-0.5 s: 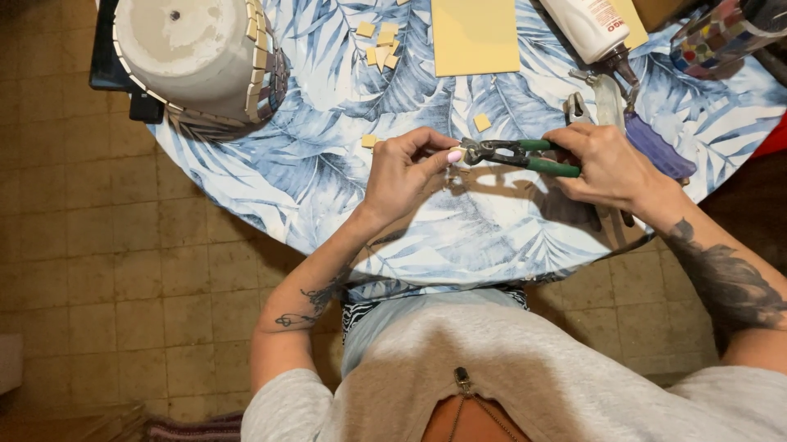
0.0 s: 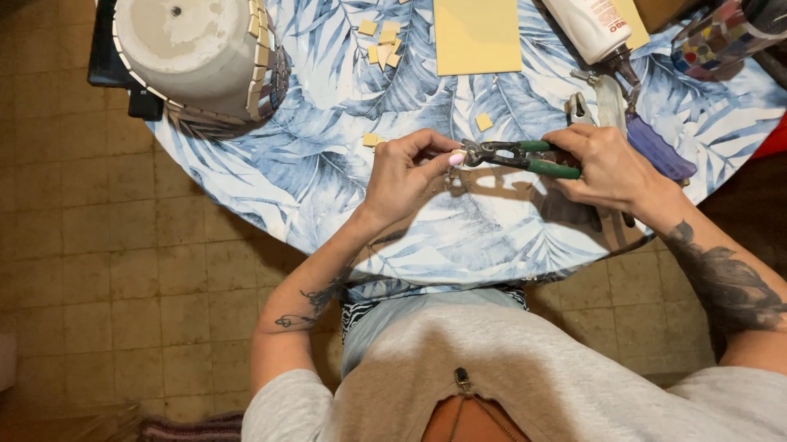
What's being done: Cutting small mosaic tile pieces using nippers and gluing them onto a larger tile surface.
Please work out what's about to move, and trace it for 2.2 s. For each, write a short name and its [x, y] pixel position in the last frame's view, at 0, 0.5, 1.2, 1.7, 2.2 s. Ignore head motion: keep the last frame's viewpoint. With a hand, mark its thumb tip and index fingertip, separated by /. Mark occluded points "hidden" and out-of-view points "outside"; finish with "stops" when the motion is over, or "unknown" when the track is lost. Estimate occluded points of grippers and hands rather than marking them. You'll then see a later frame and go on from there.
green-handled tile nippers: [519, 155] [517, 155] [517, 155] [534, 141] [535, 141]
small yellow tile piece: [459, 153] [455, 154] [439, 149] [366, 145] [366, 145]
left hand: [462, 156]/[460, 152] [458, 157]/[458, 152] [437, 152]/[441, 144] [444, 150]/[444, 133] [460, 152]/[467, 146]
right hand: [555, 168]/[543, 137] [551, 167]/[541, 137] [540, 161]/[542, 150] [558, 155]/[556, 137] [559, 153]/[556, 132]

